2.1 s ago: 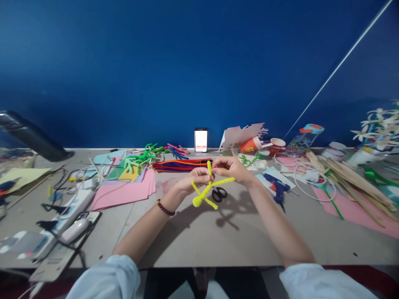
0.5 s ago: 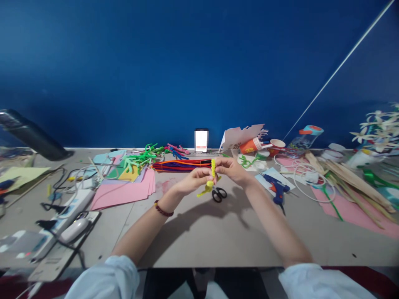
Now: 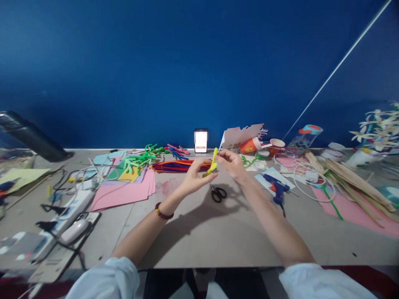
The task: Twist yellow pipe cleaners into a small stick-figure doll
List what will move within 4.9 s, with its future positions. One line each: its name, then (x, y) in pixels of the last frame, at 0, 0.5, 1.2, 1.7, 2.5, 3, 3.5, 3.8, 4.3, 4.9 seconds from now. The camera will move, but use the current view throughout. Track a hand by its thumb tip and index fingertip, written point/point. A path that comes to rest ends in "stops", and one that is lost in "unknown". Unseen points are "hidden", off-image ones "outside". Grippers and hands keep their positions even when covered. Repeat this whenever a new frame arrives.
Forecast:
yellow pipe cleaner stick figure: (213, 167) (207, 169) (209, 176) (207, 165) (203, 162) (208, 172) stops
left hand: (216, 173)/(214, 166) (211, 165)/(210, 169) (210, 167)/(212, 173) (205, 161)/(196, 159) (204, 163)/(205, 162) (210, 168)/(209, 168) (212, 167)/(209, 166) (209, 167)/(208, 167) (208, 165)/(209, 166) (211, 168)/(212, 168)
right hand: (215, 157)/(216, 159) (212, 159)/(212, 159) (213, 159)/(212, 162) (214, 155)/(214, 158) (208, 161)/(206, 160) (211, 165)/(208, 164) (211, 162)/(211, 163) (208, 161)/(210, 165) (212, 161)/(206, 161) (212, 162)/(206, 162)

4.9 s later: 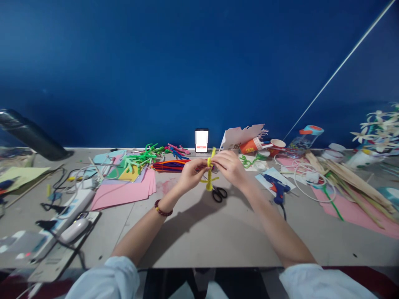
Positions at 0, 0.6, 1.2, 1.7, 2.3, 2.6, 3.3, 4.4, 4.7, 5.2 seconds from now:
yellow pipe cleaner stick figure: (209, 172) (208, 171) (209, 167) (209, 170) (210, 169) (211, 169) (209, 161) (213, 164) (210, 162) (213, 165)
left hand: (211, 167)/(213, 168) (209, 165)/(206, 165) (211, 166)/(210, 163) (208, 165)/(209, 164) (207, 164)/(208, 166) (207, 165)/(208, 165) (211, 166)/(209, 170) (208, 164)/(209, 164) (210, 164)/(208, 164) (204, 158)/(202, 164)
right hand: (213, 162)/(207, 162) (209, 163)/(205, 167) (208, 166)/(206, 160) (208, 168)/(205, 162) (207, 168)/(207, 169) (208, 167)/(207, 168) (213, 165)/(211, 169) (214, 163)/(212, 166) (214, 163)/(209, 162) (219, 156)/(221, 151)

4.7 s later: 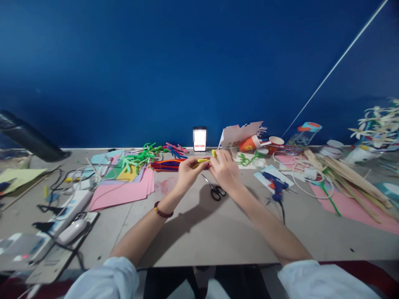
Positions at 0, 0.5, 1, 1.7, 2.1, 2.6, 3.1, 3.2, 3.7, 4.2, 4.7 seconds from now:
yellow pipe cleaner stick figure: (208, 160) (211, 163) (211, 177) (205, 167) (203, 168) (207, 171) (201, 169) (200, 167) (216, 176) (212, 169) (207, 158)
left hand: (208, 162)/(206, 162) (202, 157)/(200, 163) (208, 164)/(207, 168) (207, 161)/(205, 166) (208, 163)/(205, 165) (212, 167)/(208, 170) (206, 161)/(204, 167) (206, 161)/(203, 166) (211, 164)/(208, 167) (209, 163)/(207, 164) (208, 160)/(205, 163)
right hand: (212, 162)/(207, 160) (217, 154)/(218, 149) (209, 168)/(206, 172) (210, 163)/(211, 169) (209, 164)/(208, 168) (211, 168)/(212, 172) (210, 163)/(206, 169) (209, 164)/(205, 169) (215, 162)/(210, 170) (208, 167)/(210, 169) (210, 162)/(209, 166)

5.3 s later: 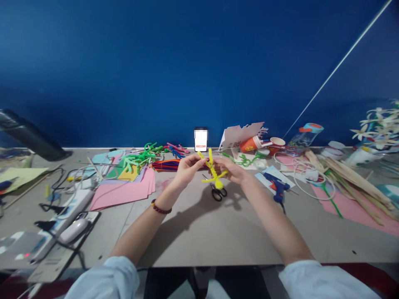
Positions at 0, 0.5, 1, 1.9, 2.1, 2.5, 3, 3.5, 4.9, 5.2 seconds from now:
yellow pipe cleaner stick figure: (214, 173) (213, 168) (209, 166) (210, 164) (211, 165) (211, 171) (208, 168) (205, 167) (207, 171) (208, 168)
right hand: (211, 158)/(208, 164) (207, 163)/(209, 165) (211, 162)/(210, 166) (216, 156)/(214, 152) (211, 158)/(209, 157) (210, 169)/(209, 171) stops

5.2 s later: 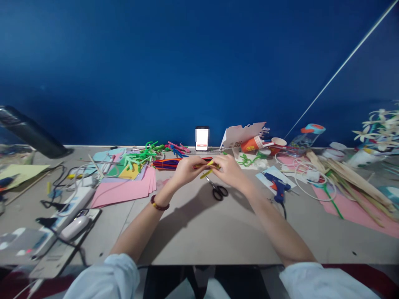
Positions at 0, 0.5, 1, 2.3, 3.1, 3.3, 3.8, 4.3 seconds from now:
right hand: (211, 166)/(209, 168) (210, 164)/(206, 164) (209, 165)/(203, 162) (213, 166)/(208, 159) (214, 167)/(210, 158) (213, 168)/(210, 159) (211, 166)/(206, 159) (211, 167)/(206, 159)

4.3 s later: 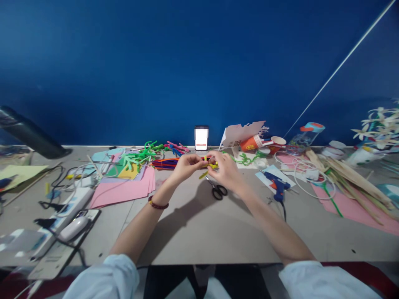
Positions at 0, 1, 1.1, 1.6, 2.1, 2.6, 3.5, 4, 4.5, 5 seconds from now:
left hand: (208, 162)/(203, 166) (206, 164)/(209, 163) (205, 164)/(210, 162) (206, 165)/(209, 163) (208, 166)/(209, 164) (208, 166)/(206, 168) (210, 162)/(206, 167) (209, 161)/(205, 167) (211, 165)/(210, 168) (211, 165)/(210, 168)
right hand: (210, 167)/(205, 158) (212, 164)/(207, 166) (213, 164)/(207, 166) (212, 163)/(209, 168) (208, 167)/(205, 167) (209, 170)/(203, 160) (210, 168)/(203, 159) (209, 165)/(208, 165) stops

